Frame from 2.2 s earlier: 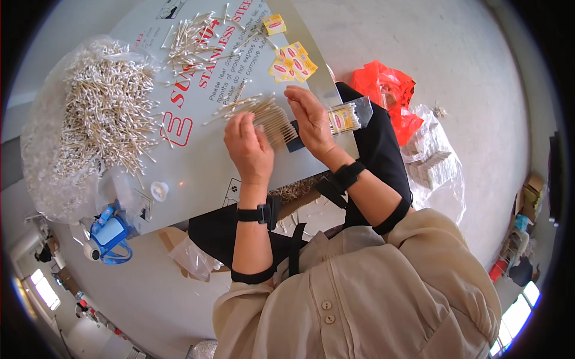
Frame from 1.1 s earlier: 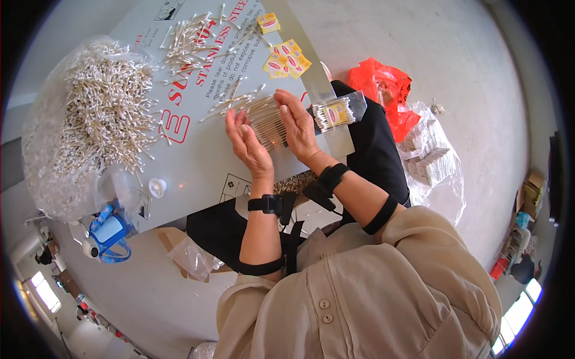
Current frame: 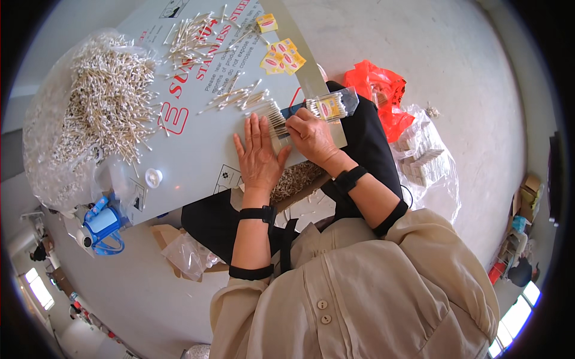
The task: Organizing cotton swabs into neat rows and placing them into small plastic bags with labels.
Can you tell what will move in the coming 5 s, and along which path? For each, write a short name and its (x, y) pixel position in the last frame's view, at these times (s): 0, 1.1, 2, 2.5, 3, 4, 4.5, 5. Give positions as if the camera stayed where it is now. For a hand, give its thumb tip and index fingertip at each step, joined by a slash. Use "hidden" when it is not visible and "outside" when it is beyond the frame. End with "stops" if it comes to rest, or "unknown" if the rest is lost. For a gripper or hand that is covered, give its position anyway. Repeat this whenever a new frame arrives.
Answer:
right hand: (291, 128)/(290, 125) (287, 124)/(284, 115) (293, 133)/(293, 131) (289, 128)/(288, 124) (286, 121)/(282, 115) (294, 134)/(291, 133) (290, 127)/(285, 120) (286, 124)/(283, 118)

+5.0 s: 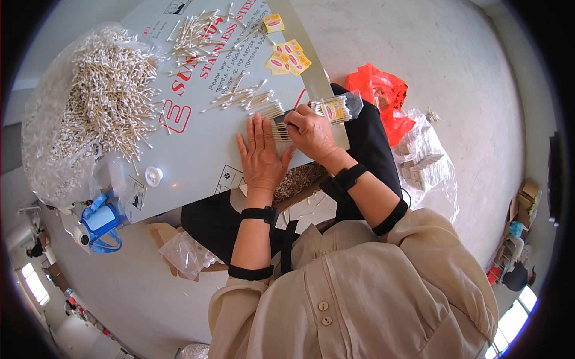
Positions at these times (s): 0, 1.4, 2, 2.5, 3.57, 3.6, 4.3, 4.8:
row of cotton swabs: (276, 123) (278, 125) (278, 127) (279, 129) (290, 123) stops
right hand: (290, 126)/(287, 119) (279, 110)/(279, 109) (279, 110)/(279, 111) (288, 120)/(281, 108) (305, 133)/(292, 117) (307, 130)/(295, 113) (302, 111)/(297, 95) (307, 135)/(296, 112)

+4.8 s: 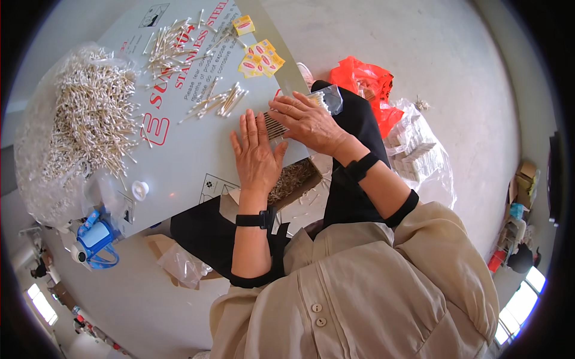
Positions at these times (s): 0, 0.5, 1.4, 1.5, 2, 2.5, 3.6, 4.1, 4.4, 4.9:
row of cotton swabs: (272, 126) (275, 121) (287, 116) (289, 115) (282, 119) (300, 112) hidden hidden hidden hidden
small clear plastic bag with yellow label: (324, 101) (306, 107) (307, 109) (307, 109) (307, 109) (310, 109) (319, 106) stops
small bunch of cotton swabs: (231, 100) (231, 100) (231, 100) (231, 100) (231, 100) (231, 100) (234, 98) (243, 127) (249, 125) (251, 122)
left hand: (284, 141)/(258, 114) (282, 141)/(260, 113) (298, 134)/(276, 105) (300, 132)/(278, 104) (260, 115)/(248, 96) (284, 109)/(268, 89) (232, 112)/(225, 106) (231, 127)/(229, 126) (243, 133)/(241, 132) (243, 130)/(242, 127)
right hand: (288, 135)/(274, 113) (303, 115)/(301, 87) unknown

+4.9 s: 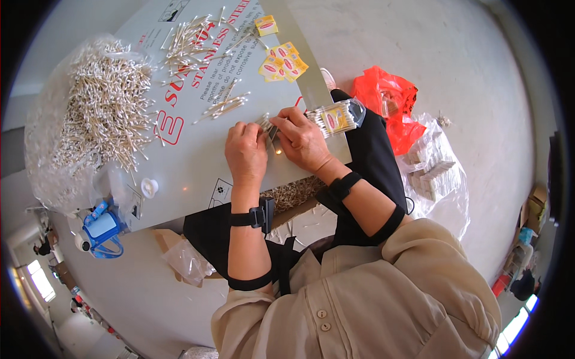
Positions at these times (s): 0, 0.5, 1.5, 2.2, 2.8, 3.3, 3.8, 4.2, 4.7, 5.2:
small bunch of cotton swabs: (269, 129) (262, 130) (261, 129) (266, 135) (269, 139) (268, 139) (266, 144) stops
left hand: (260, 135)/(258, 133) (265, 170)/(262, 168) (255, 163)/(255, 158) (259, 137)/(250, 124) (257, 146)/(242, 122) (252, 132)/(237, 114) (231, 123)/(224, 108) (224, 131)/(223, 123) (229, 122)/(226, 118) (225, 132)/(221, 131)
right hand: (282, 134)/(274, 123) (280, 135)/(275, 117) (286, 132)/(280, 119) (284, 119)/(276, 105) (288, 124)/(281, 109) (282, 123)/(275, 107) (280, 122)/(274, 112) (280, 125)/(277, 113) (283, 131)/(280, 122) (280, 130)/(277, 123)

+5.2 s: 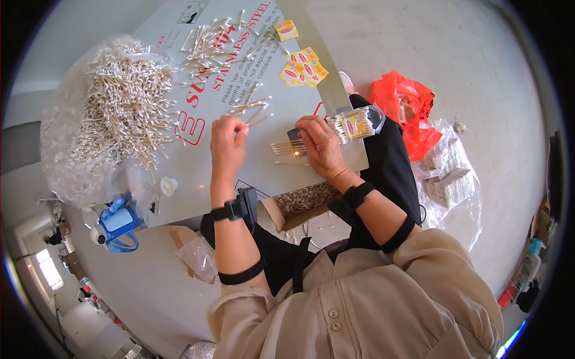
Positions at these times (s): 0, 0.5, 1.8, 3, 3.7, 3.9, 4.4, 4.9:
left hand: (248, 133)/(243, 132) (253, 132)/(249, 127) (253, 115)/(251, 109) (242, 128)/(243, 127) (258, 141)/(250, 126) (256, 139)/(249, 119) (287, 158)/(266, 127) (266, 137)/(254, 119)
right hand: (302, 133)/(299, 127) (304, 132)/(301, 126) (302, 135)/(301, 129) (302, 135)/(301, 129) (307, 132)/(304, 117) (298, 131)/(295, 113) (306, 119)/(298, 107) (291, 121)/(283, 110)

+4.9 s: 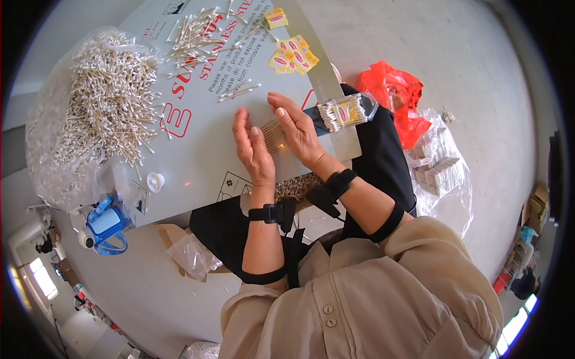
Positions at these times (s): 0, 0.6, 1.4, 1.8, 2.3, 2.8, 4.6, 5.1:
small bunch of cotton swabs: (273, 136) (276, 139) (275, 137) (274, 137) (279, 137) (277, 137) (287, 133) (287, 133)
left hand: (254, 126)/(241, 109) (238, 99)/(233, 88) (256, 108)/(255, 107) (247, 119)/(238, 103) (251, 120)/(247, 102) (249, 123)/(245, 105) unknown
right hand: (280, 109)/(271, 98) (293, 115)/(289, 103) unknown

